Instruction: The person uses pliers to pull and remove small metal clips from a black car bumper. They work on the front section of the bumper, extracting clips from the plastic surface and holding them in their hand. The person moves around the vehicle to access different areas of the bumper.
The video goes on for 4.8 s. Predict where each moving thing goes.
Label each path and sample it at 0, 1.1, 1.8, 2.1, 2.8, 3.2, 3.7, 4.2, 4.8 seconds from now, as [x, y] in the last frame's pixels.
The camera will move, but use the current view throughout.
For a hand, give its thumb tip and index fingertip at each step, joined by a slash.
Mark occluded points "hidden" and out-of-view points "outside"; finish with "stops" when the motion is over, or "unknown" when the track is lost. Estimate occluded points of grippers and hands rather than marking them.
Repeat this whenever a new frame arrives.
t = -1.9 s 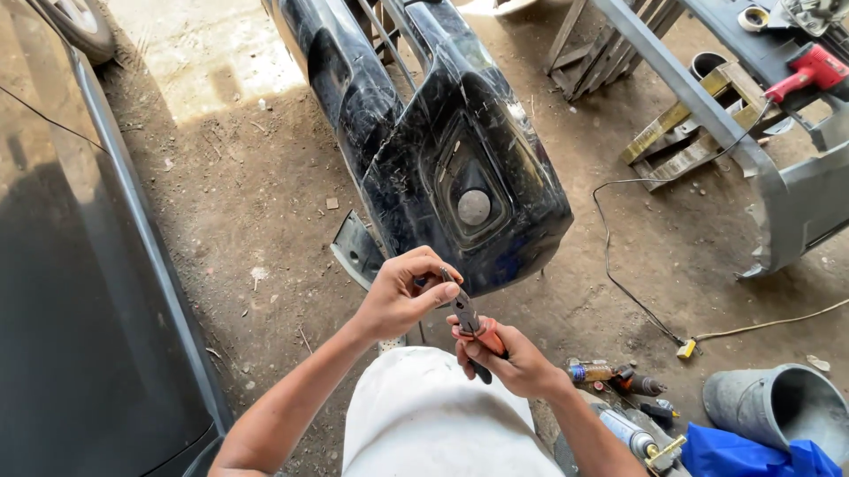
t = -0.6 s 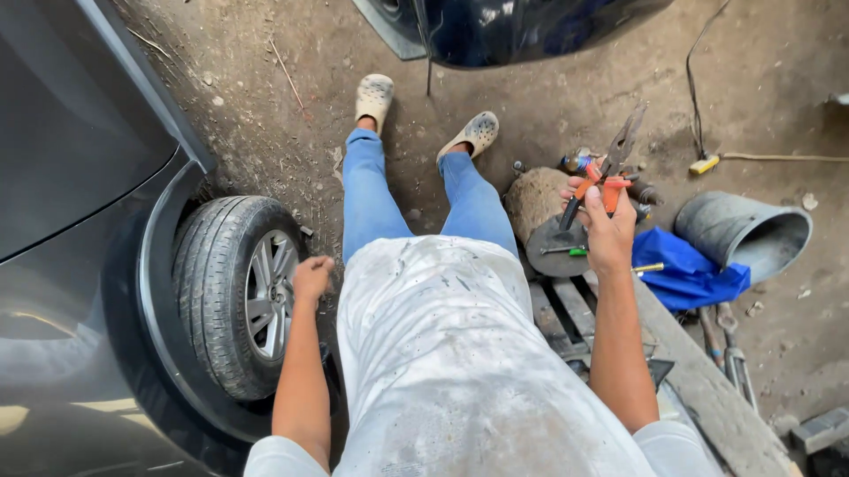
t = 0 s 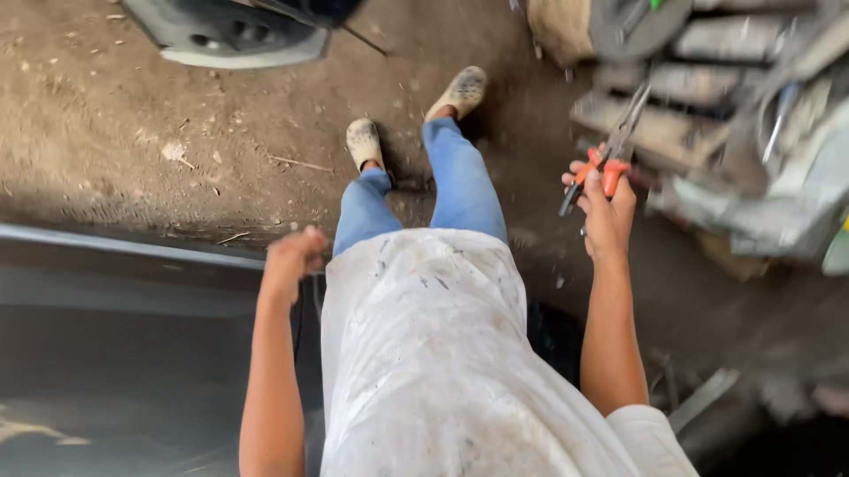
orange-handled long-nose pliers: [610, 152] [674, 279] [692, 255] [713, 266] [710, 314] [718, 329] [707, 304] [694, 257] [605, 223]
left hand: [313, 234]/[321, 241] [497, 279]/[490, 297] [559, 319]/[567, 320] [605, 347]/[613, 343] [619, 393]/[624, 390] [629, 399]/[640, 400] [619, 384]/[630, 385] [594, 345]/[604, 347] [627, 256]/[613, 243]
right hand: [594, 169]/[595, 151] [671, 291]/[664, 278] [697, 271]/[694, 251] [726, 279]/[711, 261] [724, 326]/[716, 310] [728, 341]/[717, 324] [720, 315]/[707, 298] [704, 270]/[689, 255] [618, 239]/[604, 224]

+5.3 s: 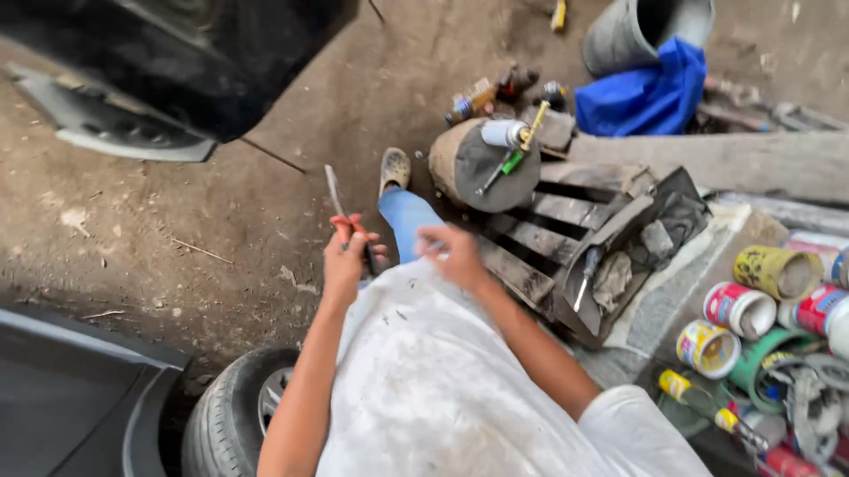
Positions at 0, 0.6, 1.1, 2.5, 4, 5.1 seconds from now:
orange-handled long-nose pliers: [345, 221] [318, 190] [303, 188] [302, 192] outside outside
left hand: [359, 233]/[359, 219] [328, 195]/[334, 204] [311, 195]/[318, 201] [309, 197]/[315, 207] outside outside
right hand: [426, 250]/[419, 233] [521, 149]/[528, 149] [524, 148]/[530, 149] [524, 149]/[525, 149] [638, 32]/[634, 38] outside

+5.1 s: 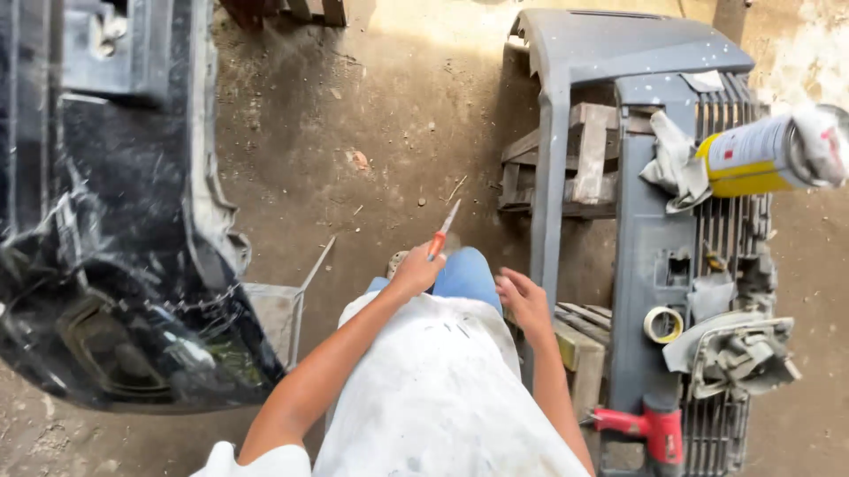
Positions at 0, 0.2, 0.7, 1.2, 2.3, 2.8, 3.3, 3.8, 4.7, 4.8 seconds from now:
orange-handled long-nose pliers: [439, 240] [500, 176] [543, 17] outside outside outside outside outside outside outside
left hand: [442, 253]/[439, 245] [497, 202]/[488, 177] [515, 14]/[508, 11] outside outside outside outside outside outside outside
right hand: [507, 278]/[505, 268] [504, 181]/[487, 191] [533, 13]/[525, 16] outside outside outside outside outside outside outside

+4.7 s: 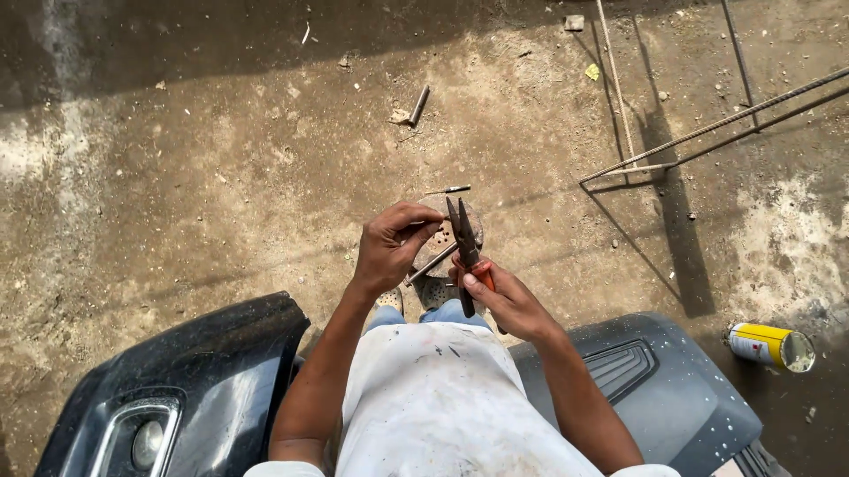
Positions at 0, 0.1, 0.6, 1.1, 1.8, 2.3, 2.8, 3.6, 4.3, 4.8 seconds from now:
orange-handled long-nose pliers: [470, 257] [469, 264] [487, 286] [531, 273] [525, 281] [472, 299] [483, 375] [496, 413] [506, 395] [493, 417]
thin metal wire: [443, 217] [445, 225] [470, 233] [516, 209] [516, 212] [494, 262] [534, 326] [529, 375] [531, 359] [537, 352]
left hand: [433, 227]/[439, 218] [437, 237]/[444, 228] [460, 243]/[471, 241] [505, 215]/[534, 195] [493, 214]/[507, 200] [480, 267]/[493, 261] [512, 324]/[524, 327] [529, 384]/[517, 382] [532, 360]/[509, 367] [533, 343]/[534, 347]
right hand: [471, 277]/[457, 266] [469, 286]/[454, 276] [493, 313]/[461, 289] [536, 299]/[499, 281] [519, 297]/[500, 290] [452, 306]/[445, 295] [466, 389]/[475, 354] [472, 417]/[467, 405] [494, 387]/[508, 376] [477, 436]/[491, 398]

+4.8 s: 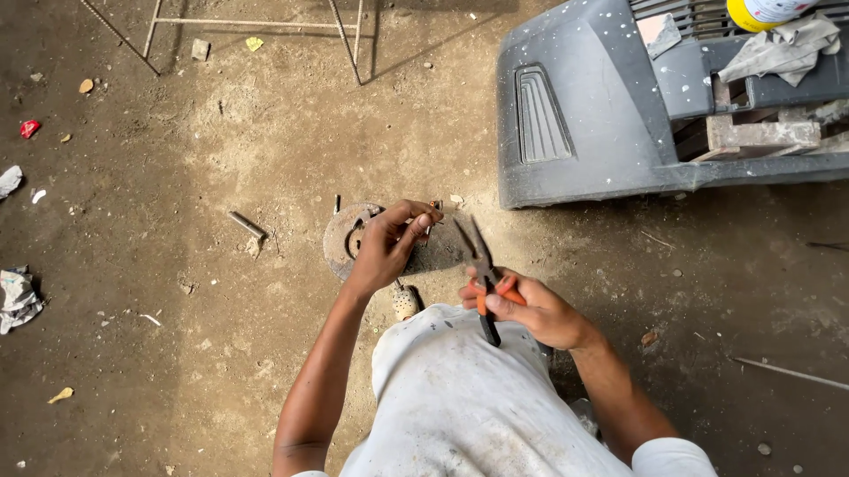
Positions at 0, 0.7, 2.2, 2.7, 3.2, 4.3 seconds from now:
orange-handled long-nose pliers: [486, 274] [481, 267] [477, 259] [477, 261] [473, 260] [470, 254]
thin metal wire: [440, 216] [452, 226] [450, 217] [449, 230] [445, 240] [442, 232]
left hand: [428, 219]/[438, 216] [438, 236]/[447, 228] [431, 246]/[441, 227] [429, 254]/[443, 233] [434, 264]/[441, 244] [423, 267]/[433, 243]
right hand: [492, 297]/[474, 268] [484, 293]/[466, 274] [473, 278]/[460, 257] [470, 280]/[460, 262] [460, 271]/[454, 256] [460, 273]/[451, 251]

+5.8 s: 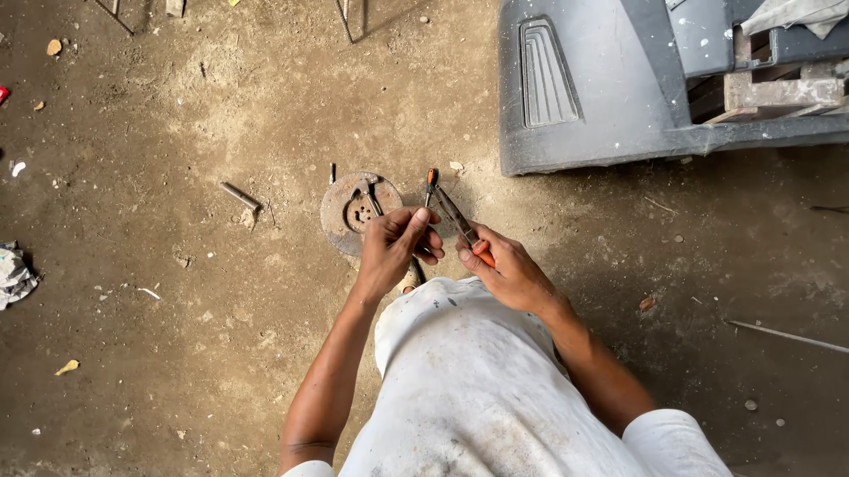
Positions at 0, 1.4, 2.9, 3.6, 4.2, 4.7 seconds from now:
orange-handled long-nose pliers: [470, 237] [474, 234] [484, 237] [477, 241] [460, 223] [472, 240]
thin metal wire: [432, 196] [463, 190] [449, 198] [446, 206] [430, 194] [430, 186]
left hand: [423, 212]/[438, 222] [424, 223]/[437, 190] [444, 201]/[444, 206] [442, 211]/[443, 215] [425, 195]/[429, 205] [416, 190]/[423, 183]
right hand: [461, 254]/[460, 235] [460, 254]/[460, 241] [476, 257]/[473, 220] [462, 256]/[464, 249] [453, 235]/[452, 217] [466, 260]/[459, 250]

